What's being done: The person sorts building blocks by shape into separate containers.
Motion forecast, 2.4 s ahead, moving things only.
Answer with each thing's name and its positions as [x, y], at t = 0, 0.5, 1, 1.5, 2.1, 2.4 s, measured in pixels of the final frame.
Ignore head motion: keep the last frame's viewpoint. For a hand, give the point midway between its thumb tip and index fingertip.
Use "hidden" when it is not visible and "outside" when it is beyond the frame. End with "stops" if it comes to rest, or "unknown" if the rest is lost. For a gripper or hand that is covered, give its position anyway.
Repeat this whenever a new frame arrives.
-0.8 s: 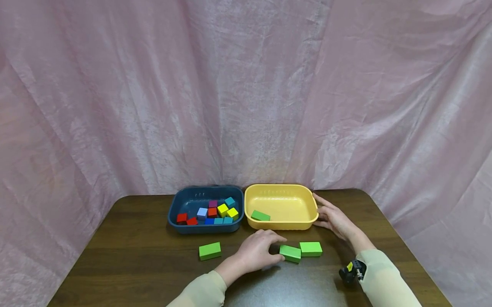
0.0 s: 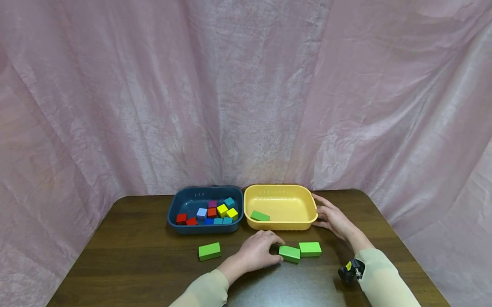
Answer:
green rectangular block: [289, 254] [289, 254] [289, 253] [287, 254] [286, 242] hidden
left hand: [281, 251] [280, 251] [279, 250] [278, 251] [277, 240] unknown

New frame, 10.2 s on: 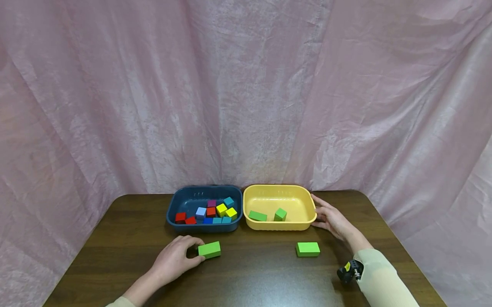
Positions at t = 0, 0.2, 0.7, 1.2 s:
green rectangular block: [209, 250] [211, 250] [215, 242] [223, 228]
left hand: [204, 252] [205, 251] [209, 244] [216, 229]

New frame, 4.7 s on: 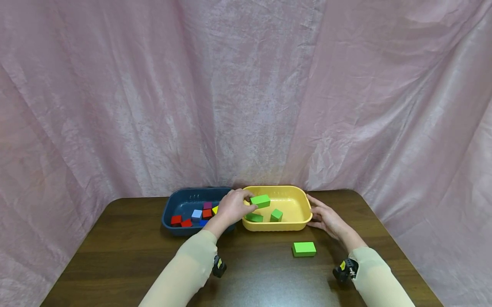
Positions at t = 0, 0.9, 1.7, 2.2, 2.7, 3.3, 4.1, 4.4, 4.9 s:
left hand: [254, 202] [255, 198] [257, 198] [263, 197] [274, 202] [293, 213] [295, 238] [293, 244] [294, 246]

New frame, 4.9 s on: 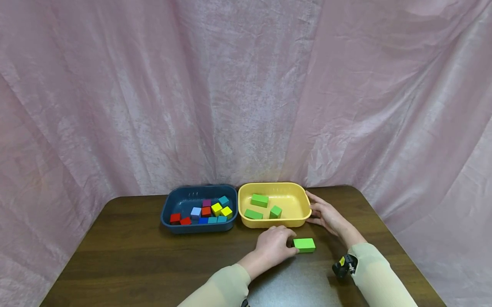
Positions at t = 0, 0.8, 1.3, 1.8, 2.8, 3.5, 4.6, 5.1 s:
green rectangular block: [304, 245] [304, 245] [306, 246] [307, 242] [301, 221] [278, 198] [260, 198] [260, 200]
left hand: [294, 243] [295, 245] [297, 246] [298, 242] [292, 221] [271, 198] [254, 199] [254, 200]

